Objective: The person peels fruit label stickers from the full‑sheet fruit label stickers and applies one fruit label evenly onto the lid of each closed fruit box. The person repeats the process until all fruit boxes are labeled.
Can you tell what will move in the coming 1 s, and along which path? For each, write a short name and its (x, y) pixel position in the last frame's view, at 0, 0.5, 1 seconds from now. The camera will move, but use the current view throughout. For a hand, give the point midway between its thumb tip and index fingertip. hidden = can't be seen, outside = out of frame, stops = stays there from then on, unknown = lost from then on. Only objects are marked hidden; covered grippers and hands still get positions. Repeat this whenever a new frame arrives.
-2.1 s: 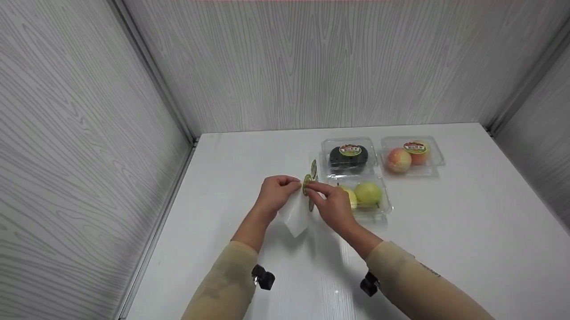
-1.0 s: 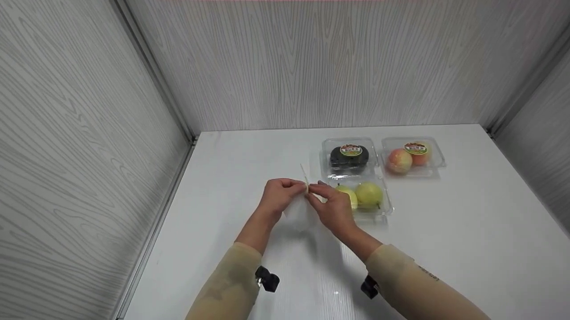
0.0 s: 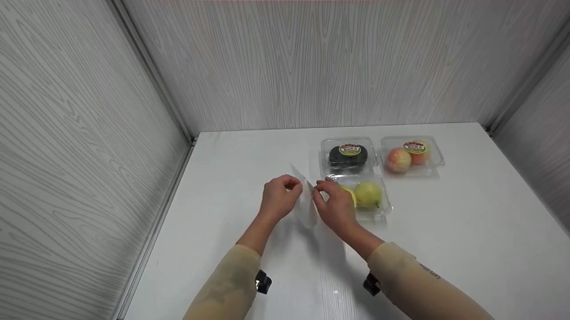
sheet of fruit label stickers: (305, 197) (304, 190) (294, 191)
oval fruit label sticker: (312, 188) (319, 185) (328, 183)
left hand: (297, 181) (288, 180) (279, 180)
right hand: (311, 186) (323, 184) (336, 183)

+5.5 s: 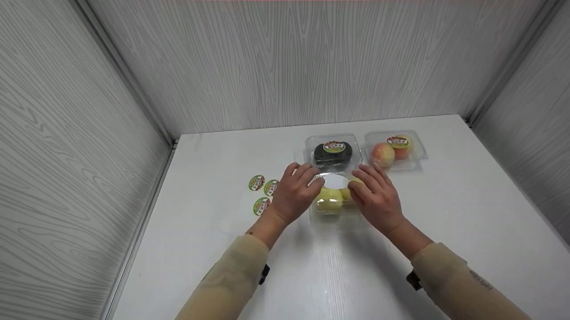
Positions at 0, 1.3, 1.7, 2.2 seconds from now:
oval fruit label sticker: (335, 181) (349, 185) stops
left hand: (314, 175) (332, 179) stops
right hand: (347, 180) (360, 179) stops

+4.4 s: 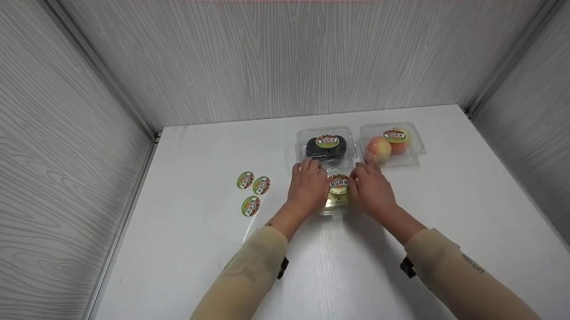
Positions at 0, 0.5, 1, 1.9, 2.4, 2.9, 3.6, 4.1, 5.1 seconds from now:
right hand: (349, 175) (349, 175) (348, 176) (352, 164) (348, 167) stops

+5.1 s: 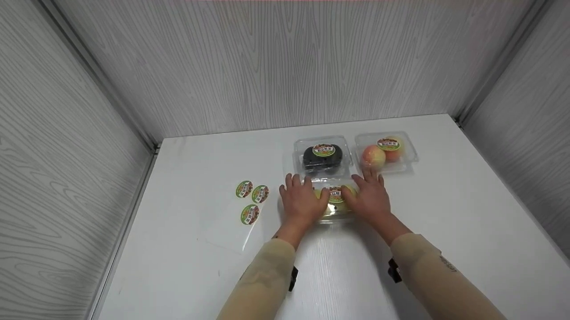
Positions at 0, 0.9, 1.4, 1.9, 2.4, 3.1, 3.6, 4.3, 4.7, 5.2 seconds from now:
left hand: (313, 179) (315, 180) (315, 185) (315, 186) (315, 186) (313, 183) (313, 183) (313, 184) (311, 201) (314, 208)
right hand: (345, 178) (343, 179) (341, 184) (342, 184) (344, 185) (343, 183) (344, 183) (348, 184) (350, 204) (351, 206)

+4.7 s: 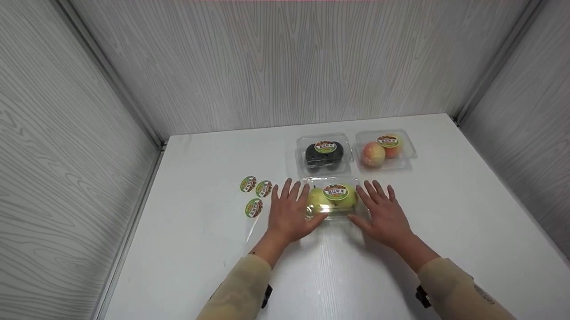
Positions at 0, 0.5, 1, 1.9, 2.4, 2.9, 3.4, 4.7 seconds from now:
oval fruit label sticker: (336, 192) (336, 192) (334, 192) (301, 191) (286, 186) (277, 181) (271, 174) (267, 156)
clear box of yellow pears: (333, 199) (333, 199) (332, 199) (300, 198) (284, 193) (275, 187) (270, 179) (267, 163)
left hand: (313, 194) (316, 201) (312, 201) (278, 201) (263, 195) (254, 189) (250, 182) (248, 164)
right hand: (350, 197) (352, 200) (351, 200) (316, 198) (301, 193) (291, 186) (285, 179) (280, 159)

